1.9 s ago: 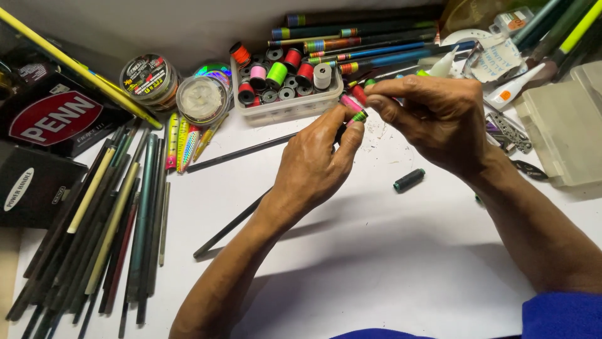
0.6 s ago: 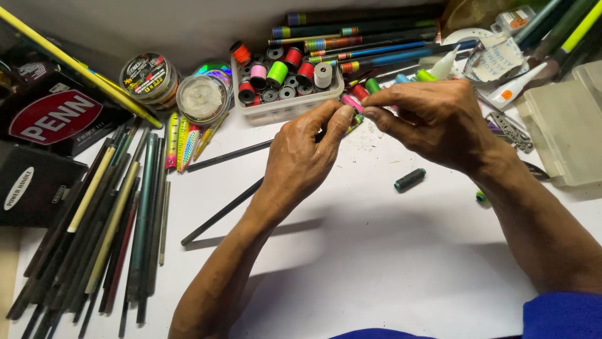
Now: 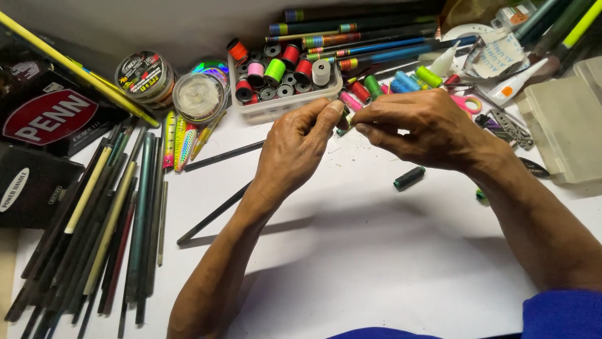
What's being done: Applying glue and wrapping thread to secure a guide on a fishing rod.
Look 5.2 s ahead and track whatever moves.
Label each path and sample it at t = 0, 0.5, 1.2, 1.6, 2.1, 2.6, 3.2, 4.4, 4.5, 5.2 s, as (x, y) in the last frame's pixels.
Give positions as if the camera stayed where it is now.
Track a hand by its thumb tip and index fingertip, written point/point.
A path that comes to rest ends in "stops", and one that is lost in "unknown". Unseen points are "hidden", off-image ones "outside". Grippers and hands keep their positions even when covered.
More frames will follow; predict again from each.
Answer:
black rod section with green and pink thread wraps: (263, 175) (264, 173) (250, 177) (252, 176) (255, 175) (260, 173) (257, 174) (266, 181) (262, 179) (270, 187)
dark green thread spool: (409, 178) (409, 178) (409, 178) (409, 178) (409, 178) (409, 178) (409, 178) (412, 179) (415, 181) (439, 185)
left hand: (339, 102)/(342, 135) (352, 117)/(354, 146) (336, 104)/(323, 138) (339, 105)/(335, 136) (342, 107)/(340, 127) (340, 105)/(330, 140) (355, 121)/(354, 138) (345, 114)/(332, 137) (349, 120)/(333, 142) (335, 102)/(325, 127)
right hand: (361, 131)/(353, 124) (362, 120)/(356, 113) (364, 137)/(359, 132) (368, 141)/(357, 130) (369, 137)/(358, 133) (368, 135)/(363, 129) (368, 115)/(364, 113) (365, 128)/(361, 124) (365, 119)/(358, 116) (365, 120)/(357, 119)

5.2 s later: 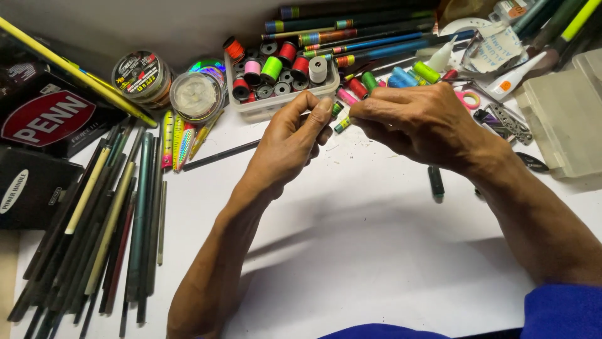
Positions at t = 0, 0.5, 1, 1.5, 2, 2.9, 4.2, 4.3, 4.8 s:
black rod section with green and pink thread wraps: (267, 186) (269, 188) (284, 197) (284, 195) (284, 192) (288, 201) (291, 201) stops
dark green thread spool: (435, 182) (436, 181) (441, 180) (456, 174) (451, 173) (464, 173) (455, 172) stops
left hand: (330, 100)/(320, 125) (330, 97)/(324, 120) (341, 107)/(335, 119) (331, 100)/(351, 121) (335, 103)/(339, 119) (342, 104)/(337, 116) (338, 104)/(342, 115) stops
right hand: (360, 118)/(353, 116) (364, 114)/(357, 110) (367, 109)/(362, 104) (368, 108)/(365, 102) (368, 102)/(364, 96) (364, 104)/(360, 96) (367, 101)/(364, 96) stops

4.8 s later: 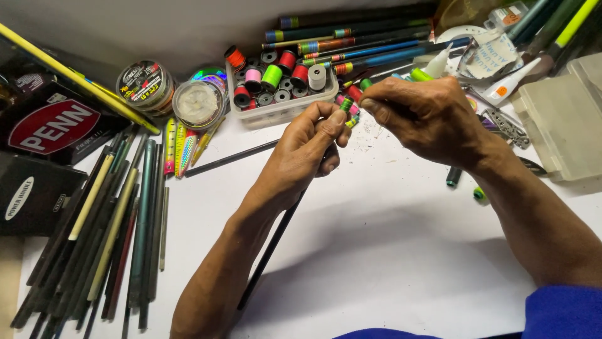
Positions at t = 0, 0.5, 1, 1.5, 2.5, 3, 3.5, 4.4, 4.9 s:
black rod section with green and pink thread wraps: (293, 204) (289, 201) (274, 189) (269, 184) (270, 184) (273, 186) (275, 185) (274, 180) (272, 174)
left hand: (341, 113)/(343, 123) (335, 111)/(342, 124) (338, 113)/(341, 113) (342, 108)/(327, 101) (341, 107)/(340, 118) (346, 110)/(334, 119) (341, 107)/(338, 123) (342, 108)/(342, 94) (338, 102)/(335, 88)
right hand: (365, 106)/(361, 103) (361, 110)/(357, 102) (358, 111)/(352, 104) (355, 110)/(354, 108) (354, 113)/(351, 115) (355, 114)/(354, 109) (358, 110)/(357, 107) (357, 108)/(357, 103) (379, 92)/(365, 81)

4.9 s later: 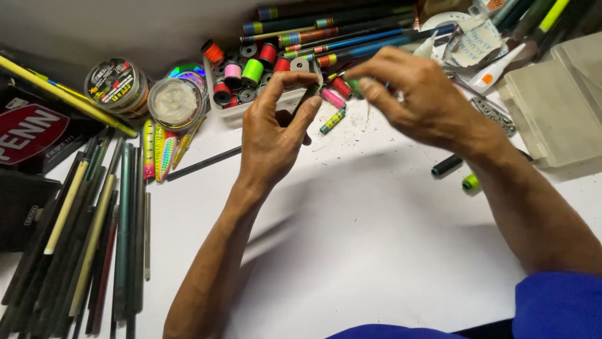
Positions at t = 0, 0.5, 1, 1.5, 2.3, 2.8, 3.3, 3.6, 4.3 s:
black rod section with green and pink thread wraps: (254, 177) (243, 180) (244, 180) (242, 180) (253, 182) (253, 182) (253, 183) (254, 185) (253, 189)
slim yellow and black utility knife: hidden (438, 136) (411, 85) (371, 100) (371, 108) (364, 121) (377, 99) (368, 107) (365, 114)
left hand: (319, 98)/(316, 83) (307, 95)/(303, 82) (299, 97)/(306, 85) (298, 95)/(303, 81) (317, 101)/(322, 84) (310, 91)/(317, 77) (307, 97)/(317, 79) (306, 101)/(322, 86) (311, 108)/(326, 85)
right hand: (363, 84)/(348, 74) (412, 132)/(423, 120) (393, 77)/(393, 82) (358, 96)/(348, 84) (331, 117)/(335, 128) (321, 120)/(321, 119) (337, 97)/(329, 87) (330, 100)/(320, 84) (332, 101)/(322, 97)

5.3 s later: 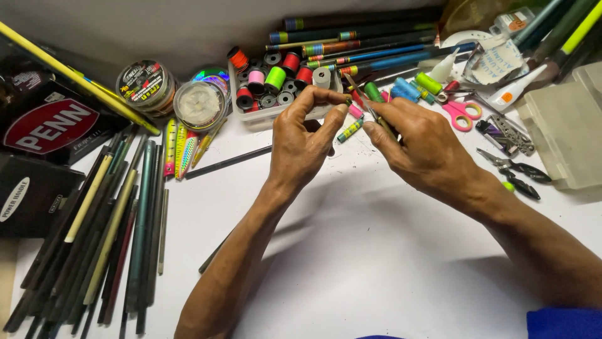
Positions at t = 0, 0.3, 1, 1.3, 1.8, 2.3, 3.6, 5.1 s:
slim yellow and black utility knife: (387, 130) (380, 138) (376, 135) (373, 134) (380, 119) hidden hidden hidden
left hand: (345, 106)/(345, 106) (342, 102)/(343, 105) (343, 104)/(342, 105) (342, 104)/(341, 104) (337, 106)/(338, 108) (321, 119)/(322, 91) (331, 114)/(322, 105) (334, 115)/(329, 104)
right hand: (366, 126)/(361, 102) (359, 132)/(357, 110) (355, 130)/(354, 108) (355, 132)/(351, 109) (363, 115)/(356, 95) (410, 123)/(405, 104) (375, 119)/(366, 108) (379, 117)/(368, 109)

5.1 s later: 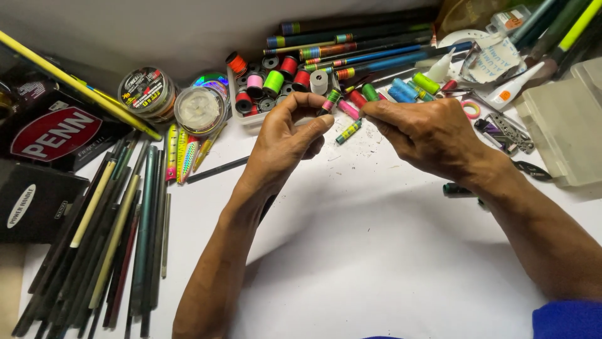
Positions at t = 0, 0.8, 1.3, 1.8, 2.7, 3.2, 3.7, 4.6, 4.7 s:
black rod section with green and pink thread wraps: (271, 189) (285, 195) (291, 197) (294, 197) stops
dark green thread spool: (458, 190) (458, 190) (458, 190) (458, 190) (459, 204) (457, 208) (457, 212) stops
left hand: (329, 117)/(325, 106) (337, 115)/(341, 120) (338, 113)/(343, 124) (335, 112)/(338, 123) (330, 111)/(338, 121) (334, 112)/(329, 125) (330, 109)/(334, 124) (327, 109)/(341, 124) (328, 108)/(342, 122)

